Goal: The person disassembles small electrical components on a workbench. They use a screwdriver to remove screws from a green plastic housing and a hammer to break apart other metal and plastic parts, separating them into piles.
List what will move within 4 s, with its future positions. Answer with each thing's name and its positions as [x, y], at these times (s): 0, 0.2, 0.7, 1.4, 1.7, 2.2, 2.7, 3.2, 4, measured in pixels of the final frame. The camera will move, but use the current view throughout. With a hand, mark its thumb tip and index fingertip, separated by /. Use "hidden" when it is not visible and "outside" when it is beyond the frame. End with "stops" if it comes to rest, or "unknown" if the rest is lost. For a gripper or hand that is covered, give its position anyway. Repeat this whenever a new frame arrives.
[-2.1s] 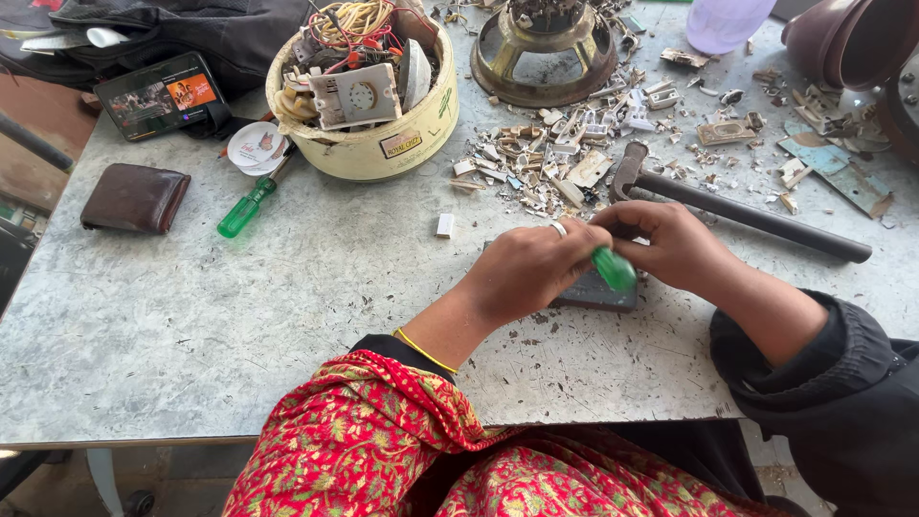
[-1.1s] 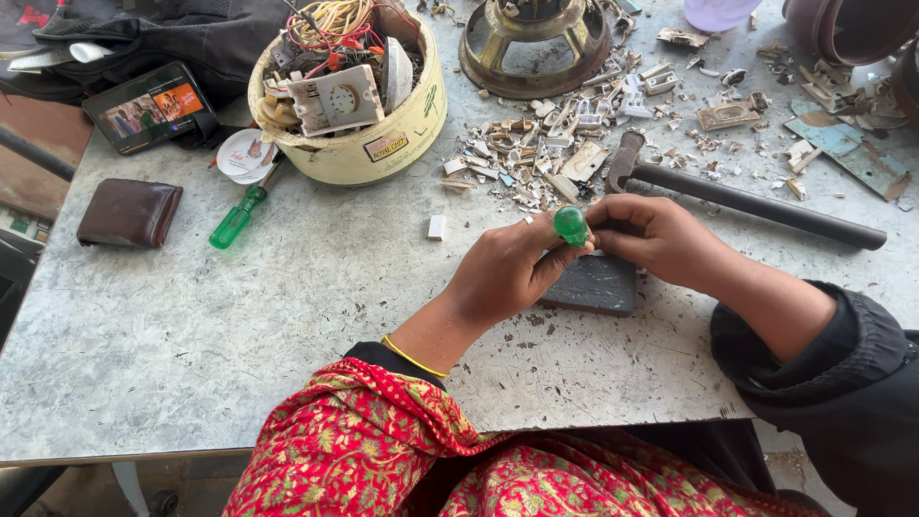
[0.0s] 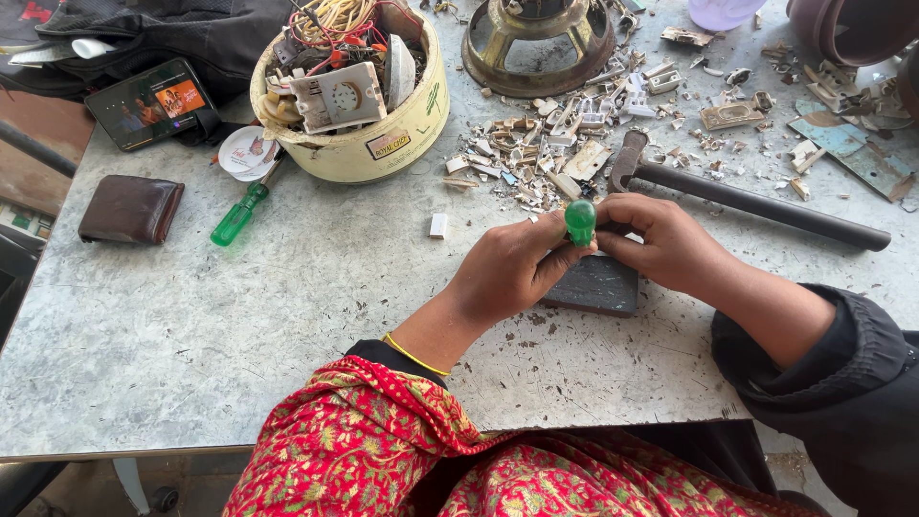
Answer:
green screwdriver with yellow collar: [580, 224] [578, 222] [581, 211] [579, 208] [574, 206] [578, 221] [578, 199] [578, 195] [563, 197]
claw hammer: [735, 198] [735, 198] [735, 198] [731, 195] [723, 122] [640, 207] [675, 165] [705, 199] [705, 199]
small black electrical component: hidden hidden hidden [576, 254] [576, 254] [576, 254] hidden hidden [595, 245]
right hand: [594, 244]/[585, 226] [595, 243]/[585, 226] [595, 242]/[584, 227] [675, 193]/[680, 164] [706, 131]/[716, 99] [639, 230]/[608, 151] [676, 188]/[678, 141] [604, 248]/[601, 220] [616, 254]/[610, 233]

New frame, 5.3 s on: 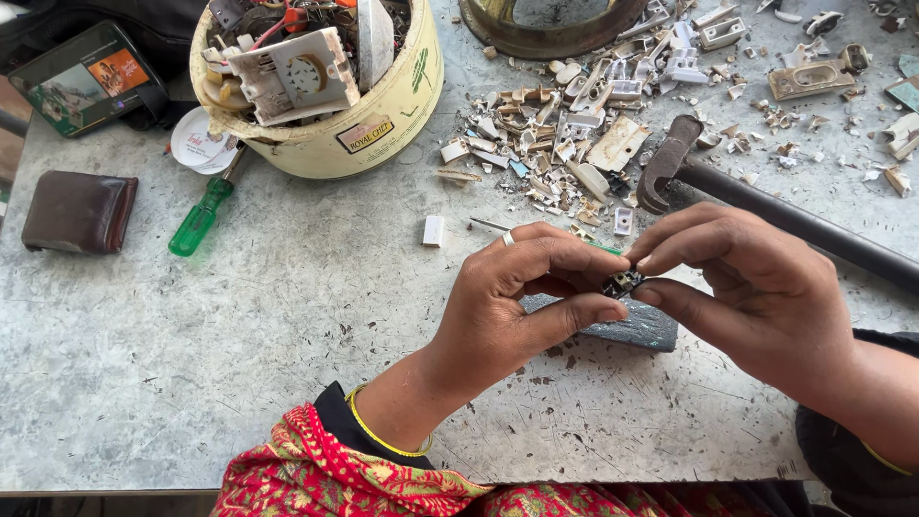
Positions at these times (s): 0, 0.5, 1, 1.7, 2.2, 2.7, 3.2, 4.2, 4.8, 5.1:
small black electrical component: [623, 281] [626, 274] [622, 274] [633, 269] [626, 279] [626, 281] [628, 265] [636, 268] [619, 255] [624, 257]
left hand: [611, 314]/[619, 268] [605, 307]/[609, 253] [608, 291]/[617, 270] [621, 315]/[626, 246] [617, 302]/[620, 262] [607, 302]/[625, 265] [597, 276]/[620, 244] [595, 272]/[622, 282] [602, 280]/[597, 263] [598, 278]/[603, 268]
right hand: [652, 299]/[650, 271] [642, 305]/[635, 255] [638, 292]/[642, 265] [644, 296]/[657, 256] [641, 299]/[650, 262] [651, 305]/[651, 276] [659, 280]/[649, 260] [666, 279]/[651, 264] [639, 276]/[628, 239] [635, 279]/[633, 248]

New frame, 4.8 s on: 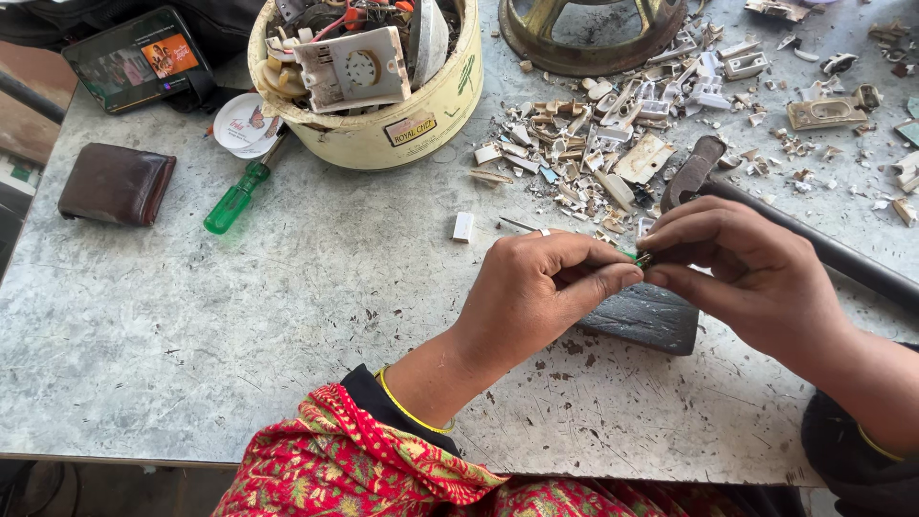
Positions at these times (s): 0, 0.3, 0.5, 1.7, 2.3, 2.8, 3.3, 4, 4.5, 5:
small black electrical component: [643, 261] [647, 263] [652, 266] [664, 256] [663, 258] [672, 252] [656, 272] [648, 271] [649, 264] [622, 238]
white square regulator box with dial: [353, 70] [353, 70] [353, 70] [353, 70] [367, 33] [349, 69] stops
left hand: [633, 278]/[628, 263] [628, 278]/[631, 270] [630, 279]/[640, 278] [393, 82]/[383, 82] [368, 101]/[366, 82] [491, 140]/[495, 111] [646, 291]/[656, 250] [647, 296]/[658, 256] [642, 285]/[647, 263] [606, 252]/[621, 214]
right hand: [663, 280]/[654, 245] [659, 283]/[661, 253] [656, 289]/[670, 261] [662, 279]/[664, 240] [663, 280]/[661, 244] [684, 278]/[677, 236] [676, 276]/[671, 259] [671, 296]/[672, 265] [684, 250]/[672, 244] [678, 243]/[661, 223]

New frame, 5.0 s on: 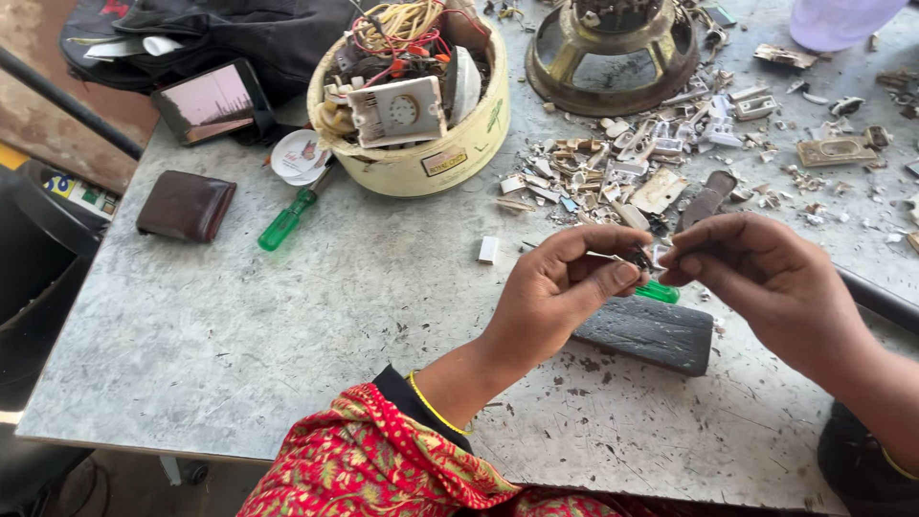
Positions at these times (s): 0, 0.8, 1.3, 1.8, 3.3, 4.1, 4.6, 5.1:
small black electrical component: [642, 260] [570, 185] [588, 182] [626, 214] [668, 281] [675, 257] hidden hidden
left hand: [627, 273]/[641, 239] [565, 201]/[567, 179] [583, 198]/[584, 174] [613, 232]/[612, 209] [655, 300]/[662, 266] [643, 274]/[655, 249] [543, 180]/[552, 167] [537, 177]/[547, 173]
right hand: [699, 269]/[683, 249] [641, 332]/[624, 309] [672, 77]/[681, 69] [674, 239]/[666, 206] [676, 315]/[692, 269] [693, 278]/[699, 252] [786, 350]/[788, 321] [785, 351]/[781, 320]

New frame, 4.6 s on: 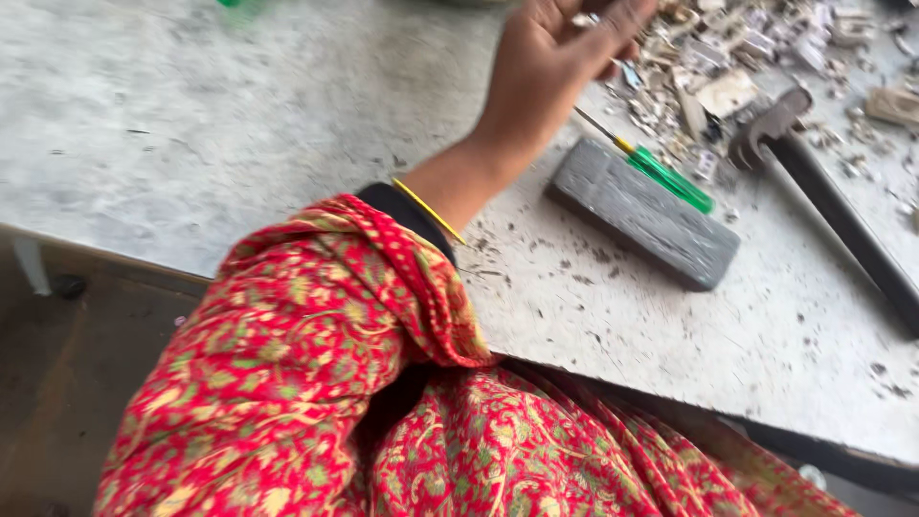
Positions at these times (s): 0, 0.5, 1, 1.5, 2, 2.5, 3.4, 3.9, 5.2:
green screwdriver with yellow collar: [653, 167] [653, 167] [653, 167] [653, 167] [653, 167] [666, 152] [731, 160] [759, 141] [784, 158]
small black electrical component: hidden hidden hidden [666, 1] [664, 3] [663, 4] [668, 24] [681, 48] [700, 44]
left hand: [639, 20]/[644, 11] [626, 18]/[631, 20] [638, 13]/outside [657, 17]/outside outside [654, 21]/outside [661, 27]/[677, 9] [670, 49]/[691, 32] [680, 56]/[711, 24]
right hand: [817, 277]/[836, 247] [819, 277]/[832, 245] [810, 255]/[815, 223] [792, 242]/[791, 210] [703, 176]/[697, 150] [706, 181]/[697, 164] [766, 175]/[769, 157] [757, 172]/[756, 122] [780, 193]/[776, 126]

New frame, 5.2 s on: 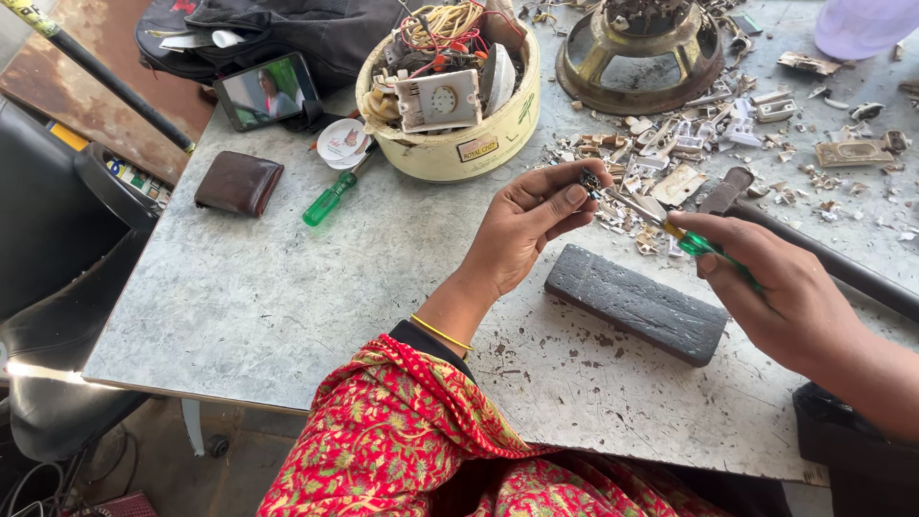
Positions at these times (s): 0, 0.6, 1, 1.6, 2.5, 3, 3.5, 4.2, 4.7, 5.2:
green screwdriver with yellow collar: [689, 241] [703, 254] [700, 250] [693, 243] [699, 230] [705, 251] [684, 256] [719, 226] [690, 242] [675, 259]
small black electrical component: [590, 182] [606, 197] [614, 195] [621, 198] [529, 152] hidden hidden hidden hidden hidden
left hand: [576, 194]/[596, 167] [591, 208]/[609, 184] [597, 203]/[621, 178] [623, 223]/[636, 203] [530, 164]/[544, 143] [606, 248]/[644, 217] [638, 234]/[653, 231] [608, 210]/[623, 199] [636, 265]/[648, 246] [643, 282]/[650, 264]
right hand: [700, 267]/[676, 219] [685, 279]/[669, 227] [692, 280]/[680, 225] [714, 255]/[675, 220] [707, 254]/[708, 236] [682, 267]/[702, 236] [685, 276]/[690, 233] [719, 240]/[711, 205] [707, 252]/[680, 218] [687, 275]/[668, 248]

